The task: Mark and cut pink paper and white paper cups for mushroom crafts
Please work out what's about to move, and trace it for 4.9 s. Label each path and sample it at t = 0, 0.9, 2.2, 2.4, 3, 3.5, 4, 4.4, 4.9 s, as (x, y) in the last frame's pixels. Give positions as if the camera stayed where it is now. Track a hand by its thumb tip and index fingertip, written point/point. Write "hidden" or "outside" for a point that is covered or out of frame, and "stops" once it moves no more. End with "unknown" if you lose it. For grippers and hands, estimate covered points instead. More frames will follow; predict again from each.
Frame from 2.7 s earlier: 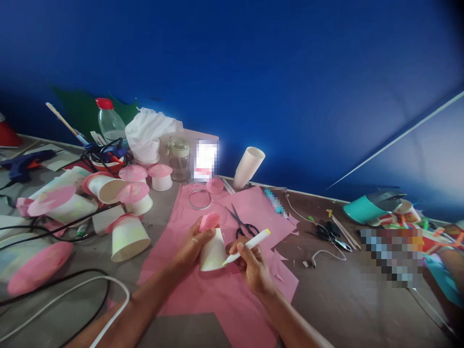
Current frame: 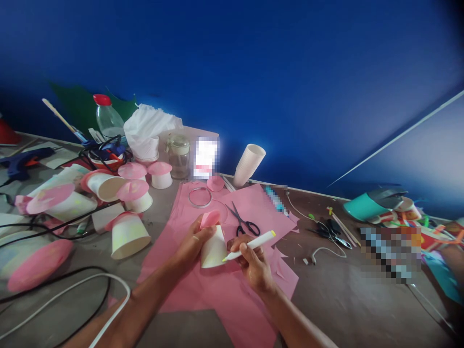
white marker with yellow ends: (249, 246) (248, 251) (247, 259) (247, 260) (247, 261) (252, 258) (244, 273) (240, 272) (253, 256)
left hand: (217, 227)/(217, 222) (218, 227)/(217, 219) (224, 227)/(219, 218) (225, 227)/(219, 219) (224, 228)/(220, 219) (224, 228)/(221, 219) (220, 222)/(221, 220) (215, 219)/(221, 223) (216, 217)/(220, 220)

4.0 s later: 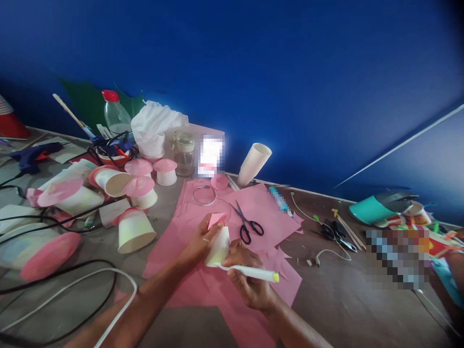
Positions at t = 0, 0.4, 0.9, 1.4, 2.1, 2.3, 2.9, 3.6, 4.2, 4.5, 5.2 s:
white marker with yellow ends: (249, 272) (245, 271) (258, 255) (260, 250) (252, 257) stops
left hand: (224, 220)/(226, 219) (220, 217)/(225, 221) (221, 215)/(224, 218) (226, 222)/(224, 220) (216, 213)/(217, 217) (219, 215)/(217, 219) (220, 217)/(217, 215) (220, 219)/(218, 219) (220, 219)/(218, 221) (220, 219)/(218, 220) (224, 219)/(219, 218)
right hand: (233, 271)/(221, 268) (226, 266)/(217, 266) (245, 247)/(235, 240) (248, 243)/(237, 240) (239, 251)/(229, 246) (239, 251)/(228, 247) (236, 250)/(225, 248) (242, 248)/(230, 249) (239, 245)/(228, 246) stops

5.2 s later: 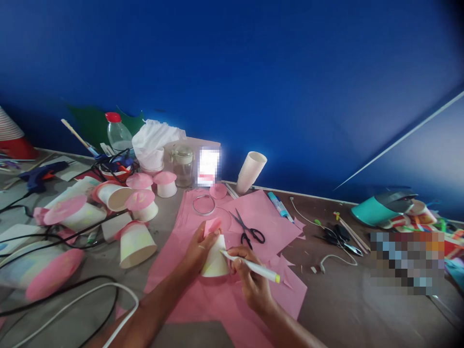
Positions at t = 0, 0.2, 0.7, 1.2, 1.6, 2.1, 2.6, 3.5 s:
right hand: (238, 258)/(227, 258) (234, 261)/(224, 259) (234, 262)/(224, 263) (242, 261)/(231, 264) (241, 263)/(229, 268) (242, 258)/(230, 262) (239, 259)/(228, 262) (234, 263)/(225, 267)

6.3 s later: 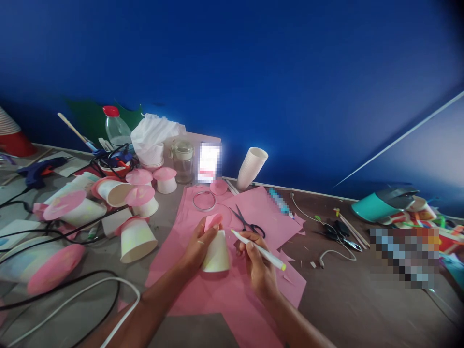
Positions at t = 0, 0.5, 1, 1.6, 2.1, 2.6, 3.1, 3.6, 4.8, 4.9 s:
white marker with yellow ends: (259, 250) (254, 257) (252, 255) (252, 261) (256, 259) (253, 260) (254, 258) (252, 261) stops
right hand: (249, 242)/(239, 239) (243, 249)/(234, 243) (242, 248)/(233, 242) (241, 252)/(229, 251) (242, 251)/(231, 255) (238, 250)/(230, 250) (240, 249)/(231, 252) (239, 252)/(229, 252) (239, 253)/(230, 256) (237, 255)/(229, 258)

